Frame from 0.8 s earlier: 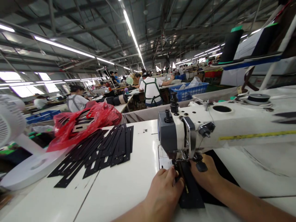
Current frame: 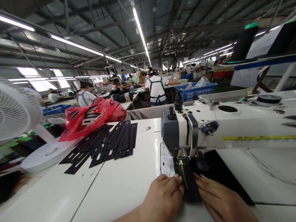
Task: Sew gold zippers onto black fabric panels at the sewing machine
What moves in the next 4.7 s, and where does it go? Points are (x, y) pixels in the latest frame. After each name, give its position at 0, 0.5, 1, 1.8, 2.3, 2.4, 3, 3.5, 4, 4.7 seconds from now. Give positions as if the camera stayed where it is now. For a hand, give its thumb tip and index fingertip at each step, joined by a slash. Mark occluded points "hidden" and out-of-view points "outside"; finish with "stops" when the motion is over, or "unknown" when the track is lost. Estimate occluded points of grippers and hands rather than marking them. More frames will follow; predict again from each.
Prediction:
black fabric panel with gold zipper: (204, 173) (198, 165) (198, 163) (195, 163) (194, 163) (194, 163) (195, 162) (195, 162) (194, 162) (191, 162)
left hand: (185, 189)/(186, 189) (182, 176)/(182, 174) (179, 175)/(181, 171) (178, 171)/(180, 170) (179, 172)/(180, 171) (180, 172)/(180, 171) (177, 173)/(179, 172) stops
right hand: (203, 194)/(186, 186) (197, 176)/(183, 173) (194, 170)/(183, 169) (195, 168)/(185, 167) (195, 168)/(187, 168) (194, 168)/(188, 169) (194, 166)/(189, 168) (195, 166)/(190, 168) (193, 166)/(189, 167) (192, 162)/(189, 164)

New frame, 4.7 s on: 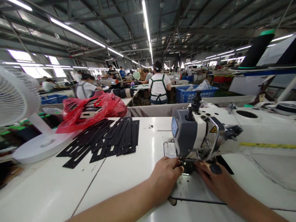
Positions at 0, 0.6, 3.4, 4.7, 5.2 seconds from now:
black fabric panel with gold zipper: (197, 164) (197, 165) hidden (247, 212) (240, 215)

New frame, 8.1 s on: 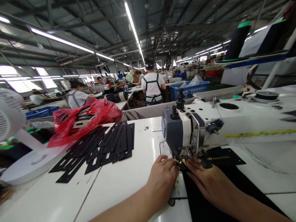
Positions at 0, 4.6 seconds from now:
black fabric panel with gold zipper: (220, 179) (216, 206)
left hand: (178, 168)/(180, 170) (180, 188)/(180, 189)
right hand: (192, 170)/(181, 163) (214, 151)/(215, 158)

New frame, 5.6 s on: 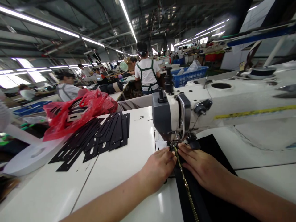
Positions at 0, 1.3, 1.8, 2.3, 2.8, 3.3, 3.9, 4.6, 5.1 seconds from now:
black fabric panel with gold zipper: (206, 185) (203, 166) (203, 168) (199, 160) (189, 160) (191, 162) (185, 147) (197, 152) (196, 146)
left hand: (175, 162)/(178, 158) (178, 173)/(180, 166) (177, 171)/(180, 166) (176, 161)/(178, 158) (171, 153)/(174, 152) (177, 162)/(179, 158) (177, 161)/(171, 154) (179, 163)/(180, 164) (178, 162)/(177, 155)
right hand: (186, 159)/(176, 150) (189, 171)/(182, 168) (190, 177)/(180, 161) (187, 160)/(177, 150) (180, 145)/(173, 146) (181, 139)/(181, 146) (182, 145)/(181, 150) (191, 164)/(177, 159) (189, 160)/(176, 154)

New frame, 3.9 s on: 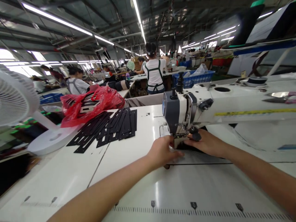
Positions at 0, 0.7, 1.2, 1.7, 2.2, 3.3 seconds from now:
black fabric panel with gold zipper: (187, 142) (198, 147) (198, 142) (195, 142) (190, 140) (191, 139)
left hand: (180, 153)/(174, 147) (182, 154)/(182, 155) (180, 153)/(179, 148) (178, 150)/(179, 151) (178, 146)/(176, 148) (176, 146)/(175, 148)
right hand: (185, 140)/(184, 144) (192, 156)/(180, 152) (191, 152)/(179, 147) (191, 151)/(181, 147) (191, 144)/(180, 143) (186, 143)/(178, 143)

